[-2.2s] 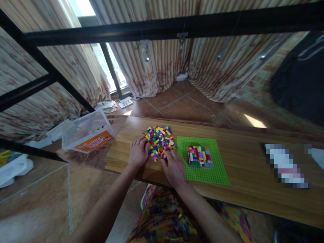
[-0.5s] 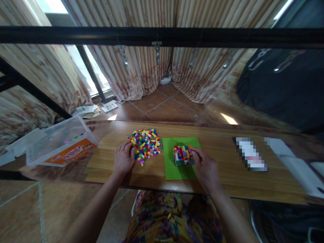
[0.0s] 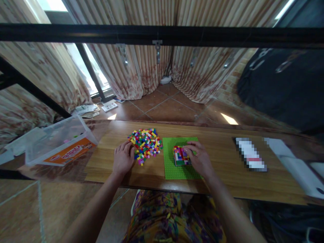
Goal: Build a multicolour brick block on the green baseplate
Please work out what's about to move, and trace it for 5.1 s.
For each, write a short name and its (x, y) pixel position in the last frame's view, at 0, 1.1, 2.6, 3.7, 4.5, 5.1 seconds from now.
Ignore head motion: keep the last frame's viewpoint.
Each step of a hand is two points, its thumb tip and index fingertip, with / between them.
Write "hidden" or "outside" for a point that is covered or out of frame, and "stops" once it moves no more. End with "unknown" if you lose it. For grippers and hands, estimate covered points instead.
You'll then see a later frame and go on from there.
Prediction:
small red brick: hidden hidden hidden (143, 157) (138, 156) (181, 151)
left hand: (134, 148)/(134, 145) (134, 148)/(135, 145) (132, 149)/(134, 145) (142, 159)/(144, 156) (140, 156)/(140, 155) (182, 155)/(182, 154)
right hand: (185, 148)/(182, 149) (181, 149)/(183, 149) (151, 154)/(149, 154) (145, 157)/(143, 156) (158, 164)/(154, 166) (191, 178)/(186, 177)

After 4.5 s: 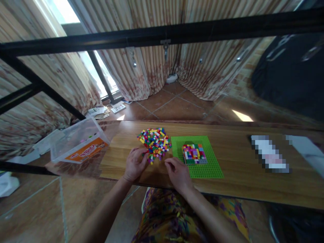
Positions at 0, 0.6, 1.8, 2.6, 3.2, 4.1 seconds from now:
small red brick: (147, 154) (191, 150) (190, 148) hidden hidden hidden
left hand: (149, 155)/(149, 153) (191, 153)/(192, 153) (191, 154)/(191, 153) (192, 153)/(192, 153) (192, 154)/(192, 154) (158, 159)/(160, 149)
right hand: (167, 162)/(164, 164) (202, 176)/(197, 175) (207, 180)/(202, 179) (209, 182)/(203, 179) (209, 181)/(202, 179) (192, 185)/(188, 184)

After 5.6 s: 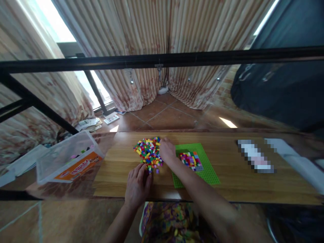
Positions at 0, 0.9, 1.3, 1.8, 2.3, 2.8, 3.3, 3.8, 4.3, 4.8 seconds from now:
long yellow brick: hidden (193, 169) (191, 163) (191, 163) (190, 163) hidden hidden hidden hidden hidden
right hand: (163, 145)/(160, 145) (195, 171)/(191, 168) (194, 165)/(190, 161) (194, 163)/(193, 157) (194, 163)/(193, 157) (190, 161)/(193, 154) (189, 161)/(192, 155) (189, 160)/(191, 154) (190, 159)/(191, 155) (188, 162)/(191, 155)

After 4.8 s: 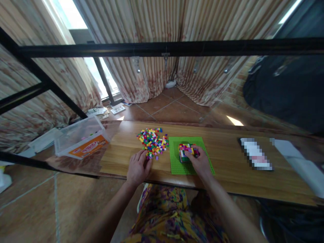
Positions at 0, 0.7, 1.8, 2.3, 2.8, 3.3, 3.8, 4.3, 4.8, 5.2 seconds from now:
small purple brick: hidden hidden (161, 155) (162, 156) (194, 146) (183, 147) hidden hidden hidden hidden
right hand: (186, 152)/(190, 147) (161, 157)/(157, 154) (164, 156)/(159, 155) (164, 157)/(159, 154) (194, 147)/(192, 145) (186, 151)/(180, 152) (186, 153)/(180, 153) (185, 151)/(179, 148) (194, 143)/(194, 139) (220, 152)/(218, 151)

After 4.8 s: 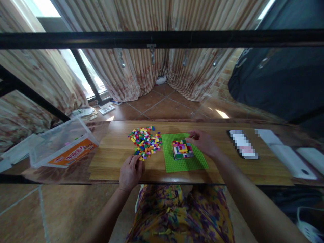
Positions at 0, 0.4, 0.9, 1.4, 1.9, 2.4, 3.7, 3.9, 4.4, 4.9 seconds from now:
left hand: (141, 162)/(142, 158) (141, 161)/(141, 156) (177, 158)/(179, 148) (178, 158)/(179, 147) (179, 158)/(181, 148) (178, 158)/(181, 148) (158, 150)/(160, 152) (164, 148)/(166, 150) (177, 145)/(180, 147) (175, 145)/(180, 147)
right hand: (186, 140)/(186, 136) (212, 146)/(210, 146) (214, 146)/(211, 145) stops

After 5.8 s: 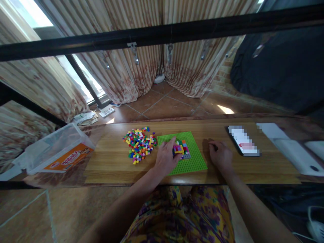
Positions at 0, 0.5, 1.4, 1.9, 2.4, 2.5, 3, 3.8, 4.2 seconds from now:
left hand: (180, 154)/(177, 138) (179, 151)/(179, 139) (193, 149)/(187, 138) (197, 160)/(188, 138) (192, 159)/(188, 140) (192, 160)/(189, 140) (189, 164)/(184, 144) (173, 166)/(169, 149) (153, 149)/(154, 145)

